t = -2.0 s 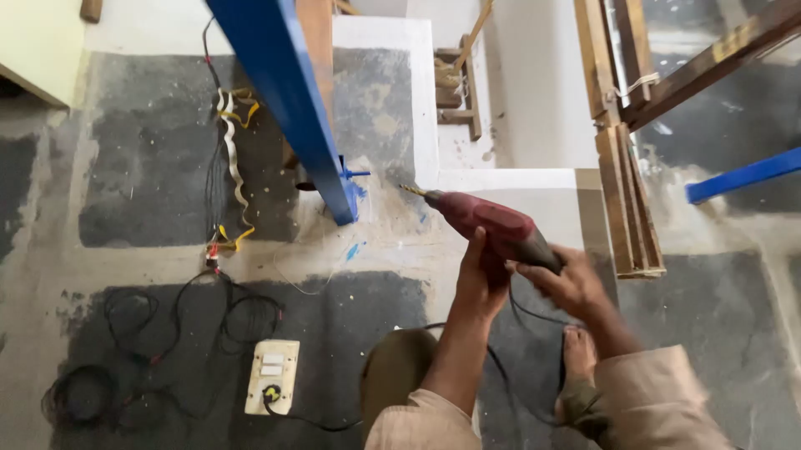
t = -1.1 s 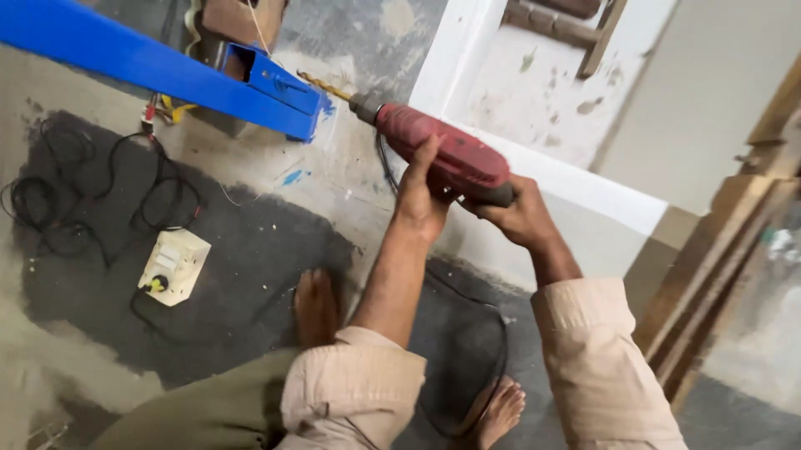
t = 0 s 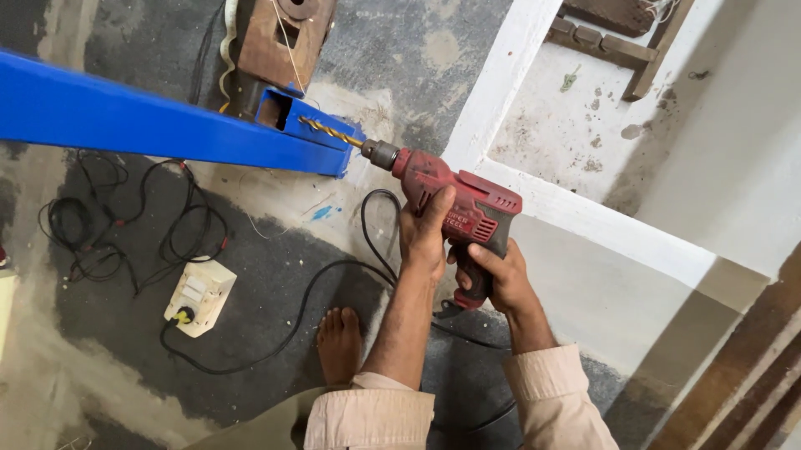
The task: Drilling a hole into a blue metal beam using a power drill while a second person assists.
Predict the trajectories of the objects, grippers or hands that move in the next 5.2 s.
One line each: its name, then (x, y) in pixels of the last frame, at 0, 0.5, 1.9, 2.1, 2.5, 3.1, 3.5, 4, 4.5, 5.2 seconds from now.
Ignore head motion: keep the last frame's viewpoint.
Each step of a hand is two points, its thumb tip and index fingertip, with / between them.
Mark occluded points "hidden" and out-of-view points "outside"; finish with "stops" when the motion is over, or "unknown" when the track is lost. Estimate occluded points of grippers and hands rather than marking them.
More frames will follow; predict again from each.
red corded power drill: (453, 202) (455, 208) (462, 208) stops
left hand: (445, 195)/(447, 188) (447, 196)/(445, 183) (447, 202)/(449, 187) (450, 196)/(451, 189) (449, 197)/(450, 188) (449, 203)/(450, 190) (450, 205)/(452, 194) stops
right hand: (475, 247)/(458, 239) (468, 254)/(459, 243) (475, 263)/(473, 252) stops

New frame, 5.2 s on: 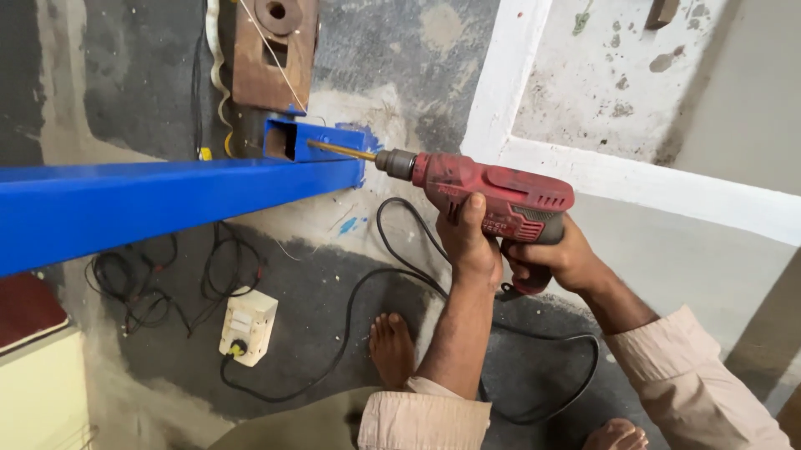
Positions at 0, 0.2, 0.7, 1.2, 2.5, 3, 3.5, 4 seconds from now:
red corded power drill: (488, 198) (490, 199) (492, 200) (493, 199) (491, 207) (501, 209) (520, 192) (531, 184)
left hand: (477, 202)/(469, 176) (476, 197)/(472, 177) (482, 203)/(476, 181) (486, 206)/(476, 184) (481, 223)/(473, 192) (494, 220)/(481, 187) (517, 194)/(503, 168) (511, 191)/(513, 154)
right hand: (515, 251)/(509, 236) (516, 250)/(507, 234) (515, 253)/(508, 242) (521, 254)/(511, 238) (520, 259)/(515, 248) (520, 263)/(514, 240) (534, 252)/(531, 214) (579, 301)/(557, 254)

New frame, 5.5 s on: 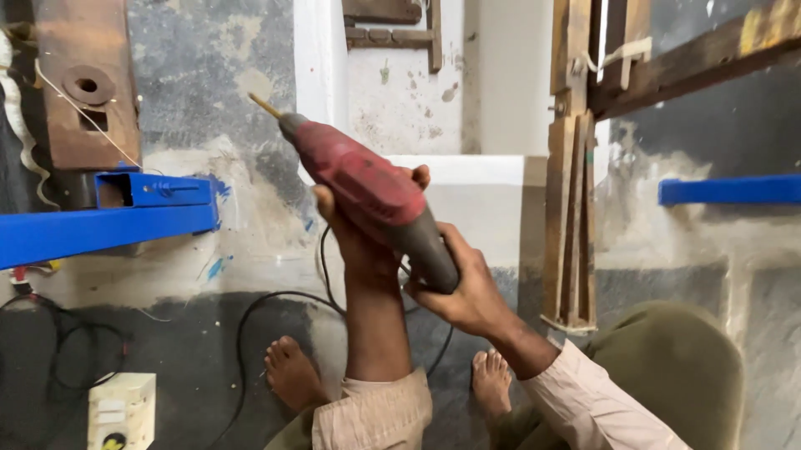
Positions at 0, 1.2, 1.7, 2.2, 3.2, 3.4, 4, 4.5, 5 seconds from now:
red corded power drill: (367, 188) (399, 147) (389, 167) (390, 170) (379, 170) (383, 181) (368, 203) (364, 196) (366, 191)
left hand: (315, 195)/(381, 158) (413, 233)/(368, 162) (425, 234)/(370, 163) (415, 233)/(375, 170) (399, 247)/(393, 192) (385, 246)/(395, 204) (379, 256)/(383, 187) (351, 239)/(392, 169) (356, 224)/(390, 159)
right hand: (408, 295)/(412, 236) (459, 243)/(445, 239) (440, 260)/(429, 249) (436, 265)/(434, 257) (421, 245)/(440, 221) (432, 247)/(449, 206) (455, 247)/(462, 182) (458, 235)/(454, 176) (449, 244)/(453, 175)

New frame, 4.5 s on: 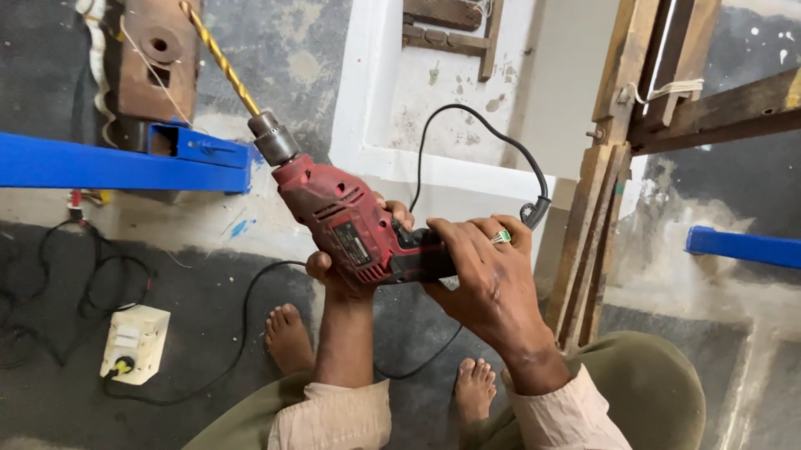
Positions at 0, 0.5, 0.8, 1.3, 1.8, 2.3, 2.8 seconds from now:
red corded power drill: (343, 222) (349, 217) (351, 210) (365, 206) (336, 205) (378, 148) (314, 269)
left hand: (322, 262)/(379, 200) (328, 249)/(380, 188) (328, 253)/(383, 180) (342, 235)/(386, 173) (305, 209)/(349, 168) (189, 178)/(192, 183) outside
right hand: (430, 276)/(433, 221) (423, 281)/(437, 217) (421, 275)/(435, 221) (421, 275)/(451, 217) (393, 266)/(392, 191) (388, 254)/(406, 191) (310, 381)/(319, 376)

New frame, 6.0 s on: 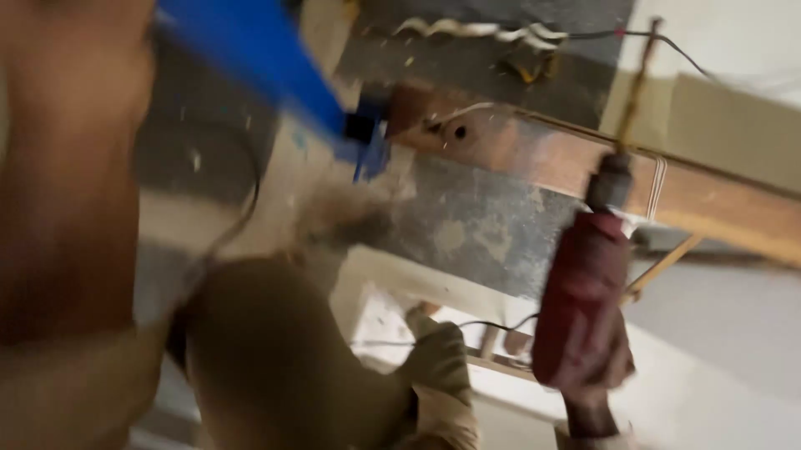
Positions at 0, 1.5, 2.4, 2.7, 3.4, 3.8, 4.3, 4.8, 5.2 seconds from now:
red corded power drill: (583, 294) (477, 307) (366, 330) (359, 324) (347, 331) (348, 327) (346, 323) (346, 341) (344, 336)
right hand: (551, 355)/(612, 315) (495, 380)/(530, 334) (411, 392)/(420, 342) (407, 383)/(411, 337) (393, 372)/(397, 342) (383, 382)/(388, 363) (363, 379)/(374, 363) (363, 373)/(374, 348) (358, 377)/(373, 348)

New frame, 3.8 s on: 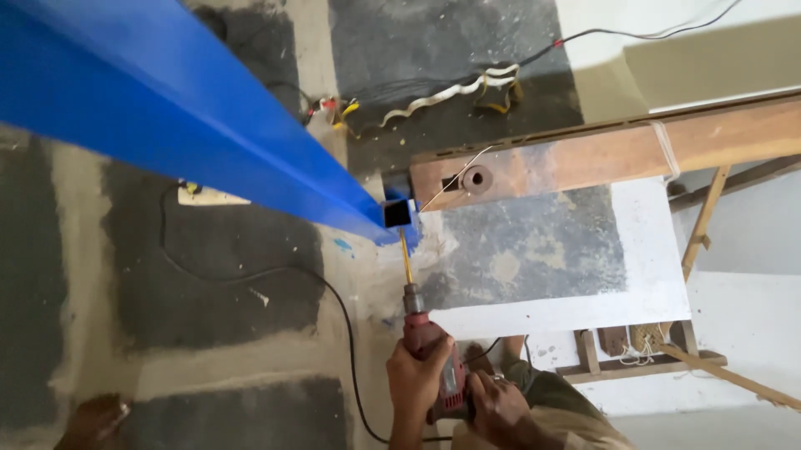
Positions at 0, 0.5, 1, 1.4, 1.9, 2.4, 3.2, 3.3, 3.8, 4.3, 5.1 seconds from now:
left hand: (449, 341)/(429, 345) (461, 346)/(422, 365) (474, 401)/(427, 372) (443, 387)/(416, 367) (445, 383)/(416, 363) (447, 381)/(416, 360) stops
right hand: (471, 408)/(473, 389) (453, 408)/(460, 391) (451, 403)/(457, 378) (449, 405)/(458, 375) (449, 403)/(461, 384) (447, 400)/(458, 380) (449, 401)/(458, 378) stops

